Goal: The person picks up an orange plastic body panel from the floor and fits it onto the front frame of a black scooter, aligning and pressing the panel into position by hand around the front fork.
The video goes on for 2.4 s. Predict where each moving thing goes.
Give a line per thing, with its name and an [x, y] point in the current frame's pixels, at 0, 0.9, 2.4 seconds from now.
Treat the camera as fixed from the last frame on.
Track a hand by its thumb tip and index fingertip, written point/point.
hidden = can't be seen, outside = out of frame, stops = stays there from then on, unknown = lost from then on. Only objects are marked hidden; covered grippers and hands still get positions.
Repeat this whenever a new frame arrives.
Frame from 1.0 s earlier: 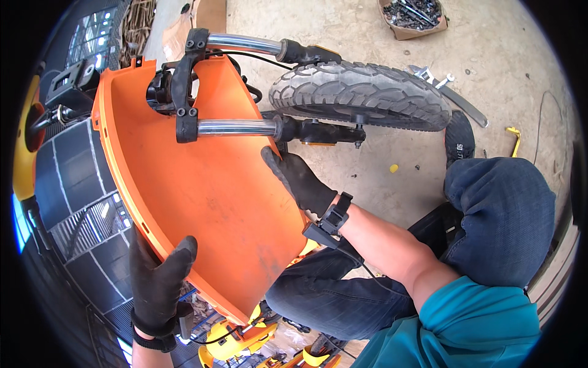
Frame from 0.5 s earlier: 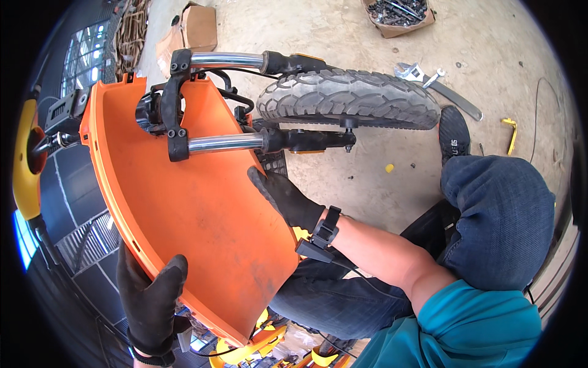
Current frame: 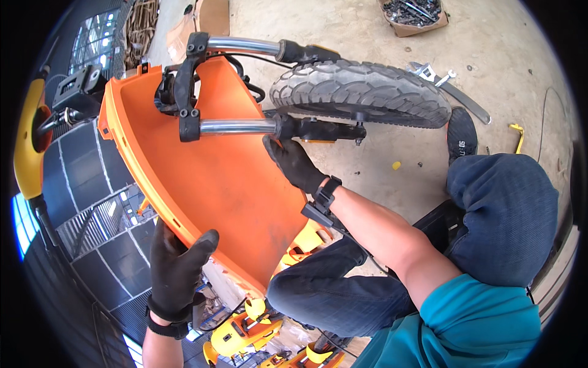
orange plastic body panel: [207, 179] [229, 155] [212, 160]
left hand: [212, 236]/[194, 203] [238, 214]/[226, 197] [244, 223]/[229, 208]
right hand: [268, 139]/[265, 147] [293, 137]/[289, 119] [234, 64]/[223, 58]

